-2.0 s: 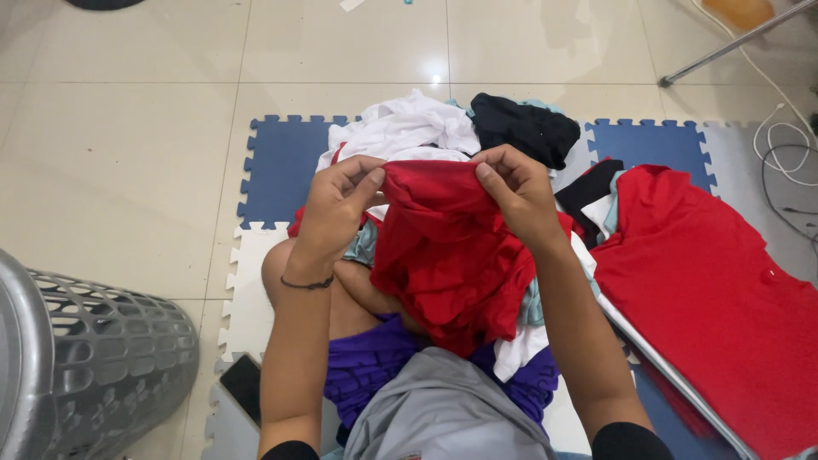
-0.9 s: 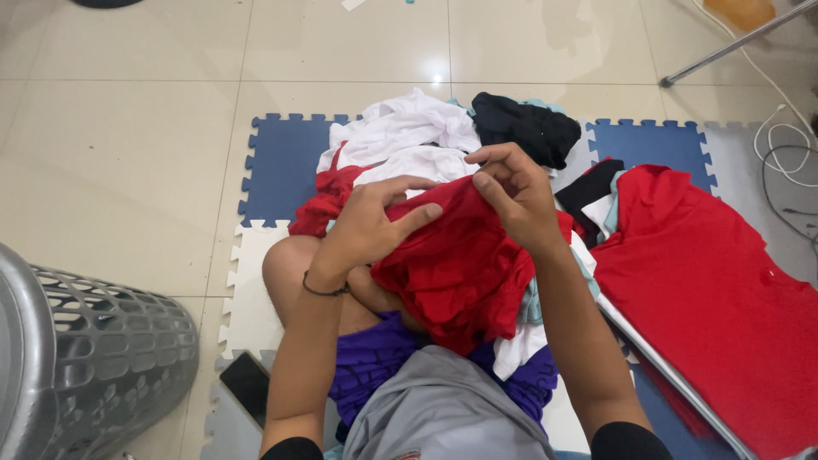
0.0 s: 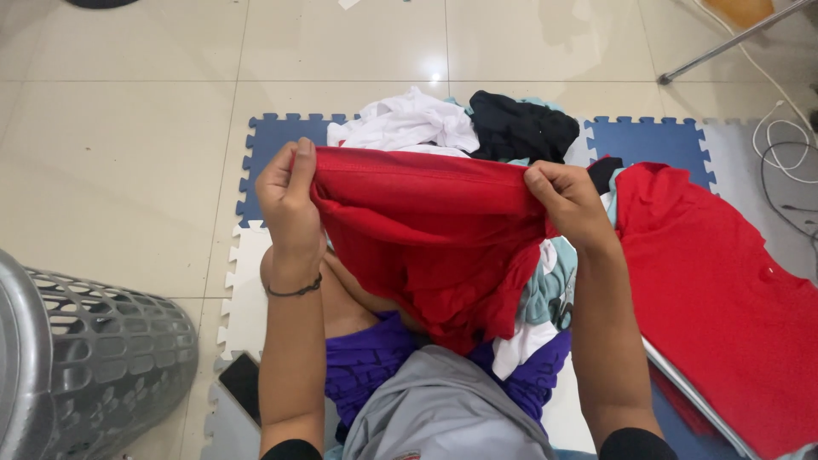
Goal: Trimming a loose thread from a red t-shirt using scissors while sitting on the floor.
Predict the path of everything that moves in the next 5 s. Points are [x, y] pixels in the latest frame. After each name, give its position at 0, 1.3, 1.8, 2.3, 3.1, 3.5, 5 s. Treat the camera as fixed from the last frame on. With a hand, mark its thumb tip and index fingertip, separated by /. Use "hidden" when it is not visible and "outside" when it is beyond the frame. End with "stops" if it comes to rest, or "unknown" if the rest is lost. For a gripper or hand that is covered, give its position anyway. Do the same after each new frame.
red t-shirt: [437, 236] [463, 273] [439, 243] [442, 241] [465, 264] [449, 247] [462, 265]
left hand: [302, 145]/[325, 176] [456, 206]/[453, 218] [322, 150]/[335, 193] [335, 155]/[344, 194] [470, 192]/[465, 203] [379, 149]/[389, 191] [476, 225]/[478, 194]
right hand: [530, 171]/[520, 197] [484, 205]/[482, 194] [546, 197]/[541, 203] [578, 170]/[554, 203] [495, 186]/[502, 169] [548, 176]/[535, 204] [560, 176]/[538, 201]

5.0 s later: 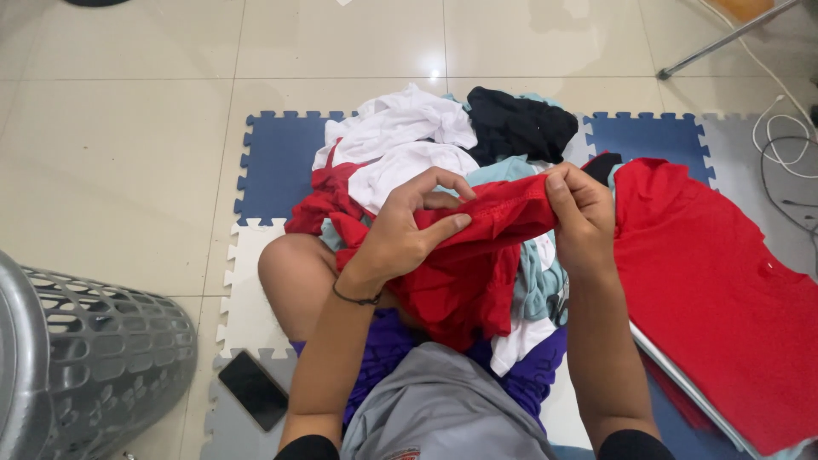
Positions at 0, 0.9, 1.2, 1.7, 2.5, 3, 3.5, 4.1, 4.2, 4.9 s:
red t-shirt: [458, 262] [463, 272] [464, 275] [464, 272] [459, 264] [465, 265] [464, 266] [469, 266] [469, 266] [469, 285]
black-handled scissors: [559, 303] [559, 303] [559, 303] [559, 303] [559, 303] [561, 306] [556, 307] [596, 294] [616, 289] [551, 270]
left hand: [471, 222]/[472, 191] [465, 209]/[484, 193] [472, 209]/[486, 190] [481, 211]/[482, 200] [465, 201]/[457, 190] [466, 198]/[457, 189] [467, 195]/[460, 187] [468, 199]/[459, 187] [468, 205]/[460, 189] [491, 242]/[489, 224]
right hand: [554, 173]/[533, 197] [485, 204]/[490, 187] [480, 207]/[487, 200] [501, 198]/[504, 198] [572, 252]/[586, 239] [558, 299]/[573, 286] [551, 311]/[562, 277] [592, 314]/[593, 287] [612, 308]/[609, 280] [523, 301]/[520, 248]

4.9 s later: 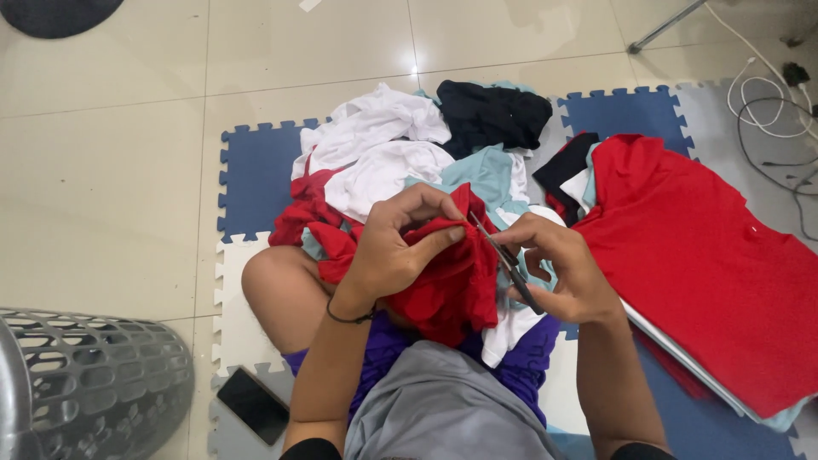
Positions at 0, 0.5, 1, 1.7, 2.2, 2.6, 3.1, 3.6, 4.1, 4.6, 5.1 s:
red t-shirt: [445, 279] [444, 278] [444, 278] [443, 278] [442, 268] [430, 255] stops
black-handled scissors: [504, 257] [500, 255] [501, 253] [501, 253] [529, 237] [539, 261] [550, 222] [496, 196] [512, 191] [561, 164] [532, 172]
left hand: [463, 234]/[458, 216] [461, 235]/[459, 217] [461, 235]/[459, 216] [460, 233]/[457, 216] [445, 209]/[436, 195] [390, 178]/[381, 172] [390, 180]/[381, 173] [405, 188]/[398, 181] [399, 187]/[391, 180] [393, 187]/[383, 175] [397, 183]/[387, 173]
right hand: [501, 289]/[495, 236] [495, 279]/[495, 234] [498, 272]/[499, 236] [497, 274]/[500, 236] [517, 252]/[525, 210] [538, 269]/[549, 262] [541, 242]/[558, 222] [455, 219]/[500, 165] [469, 206]/[512, 167] [524, 167]/[579, 147] [504, 181]/[551, 145]

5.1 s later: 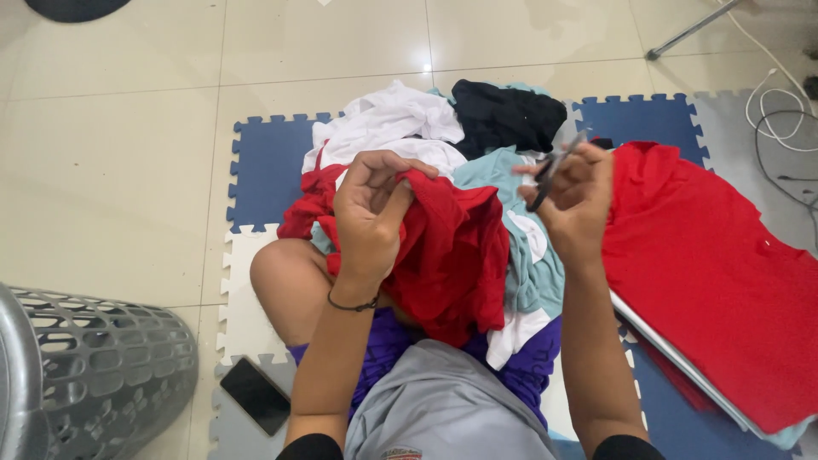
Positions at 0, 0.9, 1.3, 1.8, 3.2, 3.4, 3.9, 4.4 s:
red t-shirt: [445, 256] [432, 259] [431, 246] [439, 251] [444, 246] [445, 248] [444, 247] [455, 275]
black-handled scissors: [550, 174] [460, 223] [551, 205] [572, 191] [582, 192] [583, 188] [576, 187] [548, 208]
left hand: [414, 179]/[405, 168] [407, 177]/[398, 165] [366, 169]/[357, 163] [366, 187]/[384, 172] [399, 169]/[410, 164] [396, 179]/[410, 190] [393, 167]/[398, 175] [483, 261]/[496, 192]
right hand: [520, 182]/[569, 147] [439, 249]/[451, 198] [509, 231]/[538, 186] [525, 208]/[570, 165] [534, 218]/[573, 171] [536, 214]/[569, 172] [533, 212]/[563, 175] [509, 234]/[538, 185]

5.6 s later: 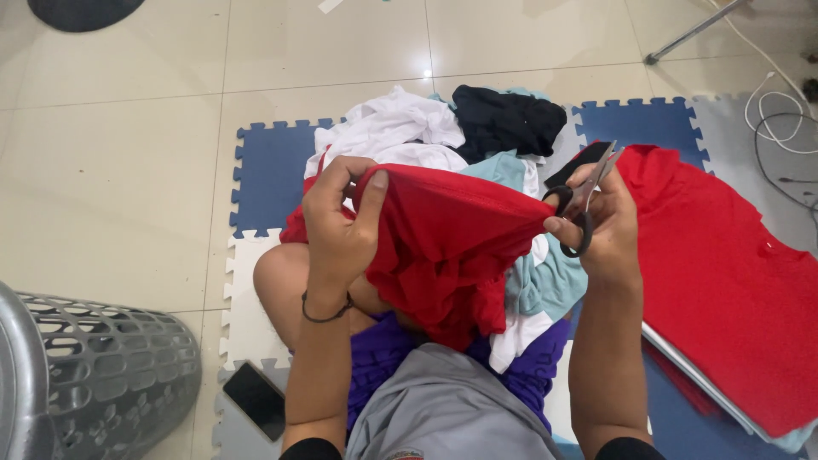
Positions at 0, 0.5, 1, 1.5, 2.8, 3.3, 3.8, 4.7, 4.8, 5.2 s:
red t-shirt: [445, 249] [450, 259] [459, 288] [450, 262] [458, 279] [460, 287] [461, 262] [459, 292] [459, 294] [455, 266]
black-handled scissors: [582, 199] [573, 214] [535, 227] [531, 224] [550, 219] [510, 228] [587, 224] [562, 230] [554, 233] [531, 238]
left hand: [381, 170]/[387, 176] [411, 217]/[425, 184] [488, 253]/[483, 237] [442, 182]/[438, 175] [506, 232]/[497, 189] [484, 198]/[485, 210] [443, 184]/[455, 203] [499, 243]/[506, 239] [501, 241]/[508, 239] [430, 189]/[446, 196]
right hand: [544, 219]/[574, 179] [533, 234]/[566, 190] [503, 250]/[523, 202] [506, 244]/[526, 200] [515, 240]/[552, 194] [484, 250]/[508, 206] [541, 244]/[579, 196] [517, 253]/[554, 205] [512, 256]/[547, 206] [500, 264]/[522, 212]

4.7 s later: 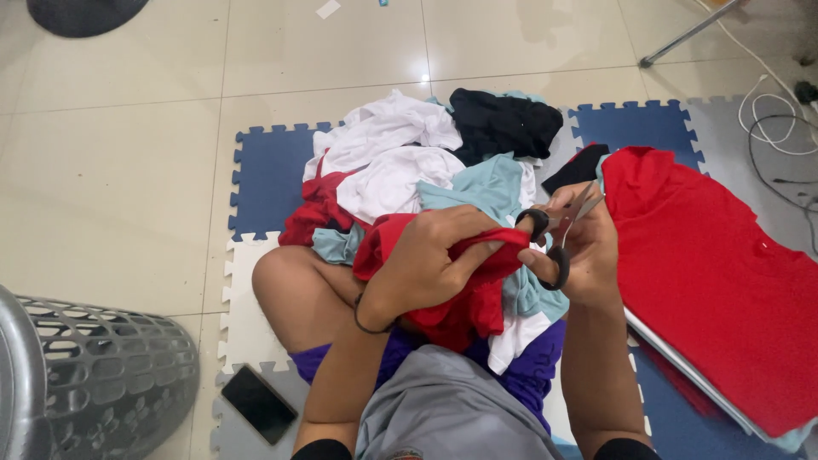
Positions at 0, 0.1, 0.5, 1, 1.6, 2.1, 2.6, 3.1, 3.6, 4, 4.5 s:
red t-shirt: [458, 291] [457, 294] [454, 266] [458, 255] [464, 262] [460, 294] [461, 295] [464, 259] [466, 276] [468, 292] [465, 247]
black-handled scissors: [560, 230] [552, 233] [529, 238] [591, 226] [583, 226] [558, 223] [508, 239] [594, 227] [572, 230] [528, 239] [605, 221]
left hand: [497, 243]/[505, 238] [500, 240]/[506, 238] [429, 189]/[445, 195] [417, 195]/[431, 209] [468, 221]/[466, 177] [519, 247]/[503, 241] [502, 214]/[494, 211] [437, 184]/[434, 193] [497, 252]/[487, 199] [512, 212]/[520, 209] [418, 167]/[416, 161]
right hand: [515, 253]/[552, 205] [511, 256]/[545, 206] [499, 264]/[521, 212] [546, 248]/[586, 200] [536, 246]/[575, 198] [517, 243]/[551, 198] [481, 260]/[505, 208] [548, 245]/[589, 189] [534, 247]/[571, 193] [500, 257]/[527, 200] [562, 241]/[599, 187]

